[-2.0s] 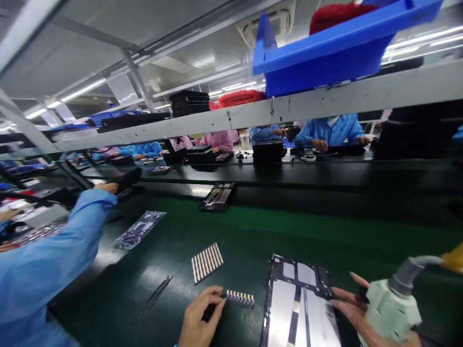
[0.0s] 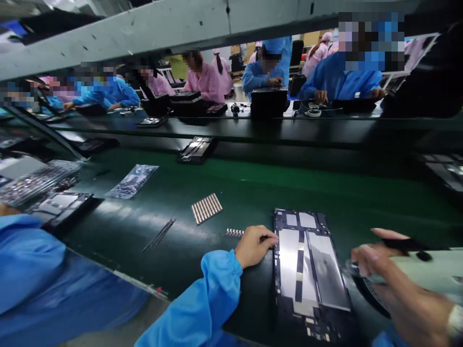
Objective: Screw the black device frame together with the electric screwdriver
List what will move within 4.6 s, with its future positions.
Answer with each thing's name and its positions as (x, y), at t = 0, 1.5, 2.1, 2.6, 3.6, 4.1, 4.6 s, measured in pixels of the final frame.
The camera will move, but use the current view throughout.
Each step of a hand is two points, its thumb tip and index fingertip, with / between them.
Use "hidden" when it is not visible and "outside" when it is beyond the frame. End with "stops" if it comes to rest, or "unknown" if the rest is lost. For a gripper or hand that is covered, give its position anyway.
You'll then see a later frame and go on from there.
white electric screwdriver: (427, 275) hidden (356, 237) outside (462, 262) (446, 258) (380, 231)
narrow strip of small metal clips: (234, 233) (234, 233) (242, 236) (235, 236) (243, 234) (245, 233) (241, 235)
left hand: (276, 240)/(280, 241) (275, 240)/(276, 233) (246, 243)/(245, 230) (233, 242)/(228, 240) (246, 244)/(241, 238) (260, 244)/(254, 237) (263, 247)/(263, 241)

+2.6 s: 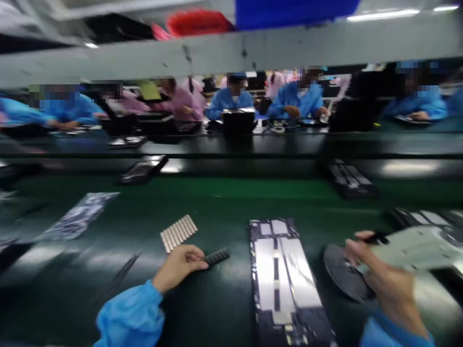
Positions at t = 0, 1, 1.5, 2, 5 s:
white electric screwdriver: (416, 250) (385, 241) (377, 241) (328, 227) hidden
narrow strip of small metal clips: (213, 257) (221, 254) (223, 251) (218, 255) (218, 255)
left hand: (211, 265)/(206, 263) (225, 264)/(220, 258) (238, 260)/(233, 254) (241, 263)/(242, 257) (257, 199)/(261, 192)
right hand: (343, 239)/(355, 239) (341, 233)/(350, 228) (341, 237)/(347, 233) (272, 231)/(278, 220) unknown

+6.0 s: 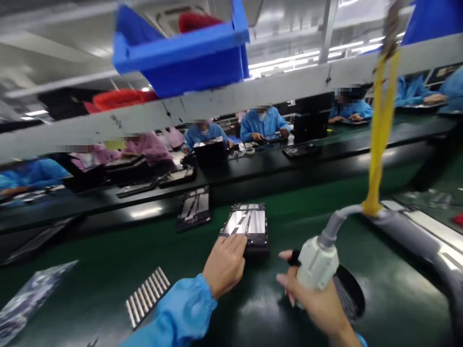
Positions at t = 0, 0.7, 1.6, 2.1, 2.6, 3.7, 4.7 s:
white electric screwdriver: (317, 265) (374, 257) (362, 252) (351, 251) (295, 255) (239, 243) (258, 240)
black device frame with silver panels: (246, 226) (262, 309) (265, 303) (268, 313) stops
left hand: (239, 253)/(248, 239) outside outside (228, 326)/(233, 328) (238, 282)/(239, 285) (239, 283)/(238, 278) (244, 281)/(235, 272)
right hand: (279, 272)/(283, 254) (325, 252)/(337, 249) (321, 249)/(330, 242) (318, 253)/(325, 246) (254, 264)/(262, 248) (214, 262)/(221, 251) (224, 257)/(233, 238)

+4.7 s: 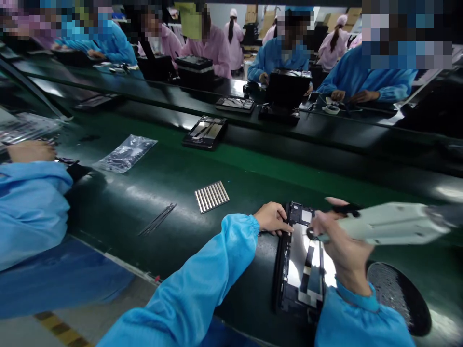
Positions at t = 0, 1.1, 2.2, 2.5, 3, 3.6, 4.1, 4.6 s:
white electric screwdriver: (391, 225) outside (336, 203) (335, 201) (326, 207) outside outside outside
black device frame with silver panels: (305, 262) (305, 262) (305, 262) (305, 262) (305, 262) (320, 265) (332, 176) (342, 160)
left hand: (294, 232)/(286, 221) (296, 234)/(282, 224) (289, 224)/(282, 224) (287, 224)/(283, 225) (286, 224)/(284, 225) (315, 311)/(313, 290) (302, 197)/(303, 188) (353, 244)/(349, 212)
right hand: (316, 213)/(329, 201) (419, 275)/(431, 271) (295, 201)/(303, 195) (293, 201)/(302, 195) (289, 204)/(298, 200) (460, 259)/outside (450, 263)/(456, 266) (462, 265)/(462, 274)

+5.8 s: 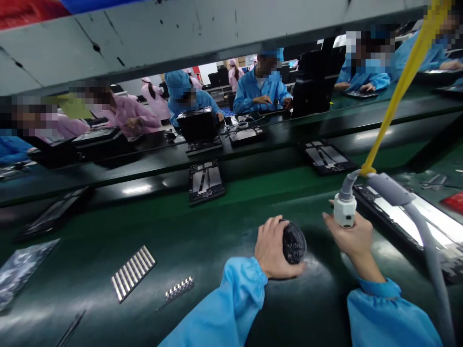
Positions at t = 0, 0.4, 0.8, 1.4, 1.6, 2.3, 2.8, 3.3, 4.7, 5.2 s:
white electric screwdriver: (344, 210) (340, 214) (337, 213) (337, 214) (334, 213) (338, 213) (338, 214) (335, 213) (339, 215) (340, 215)
left hand: (304, 273)/(290, 226) (299, 271)/(285, 227) (298, 282)/(289, 234) (289, 290)/(284, 244) (287, 306)/(285, 257) (302, 294)/(298, 248) (291, 303)/(293, 260) (283, 284)/(279, 242) (294, 283)/(286, 237) (305, 290)/(298, 246)
right hand: (326, 216)/(334, 221) (320, 217)/(327, 221) (319, 216)/(324, 220) (318, 216)/(323, 216) (318, 216)/(322, 218) (320, 216)/(327, 221) (320, 217)/(325, 219) stops

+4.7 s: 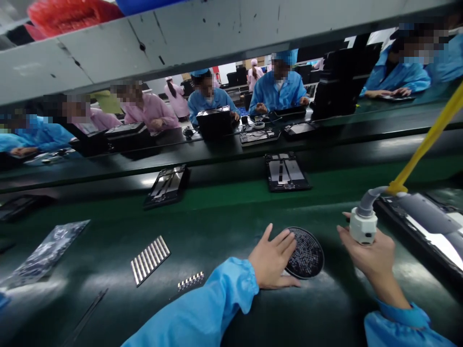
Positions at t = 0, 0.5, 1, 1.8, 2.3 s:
round black screw dish: (301, 253) (301, 253) (302, 253) (294, 236) (304, 277)
left hand: (307, 292)/(300, 244) (319, 302)/(313, 254) (322, 286)/(314, 232) (311, 257)/(300, 217) (283, 254)/(285, 240)

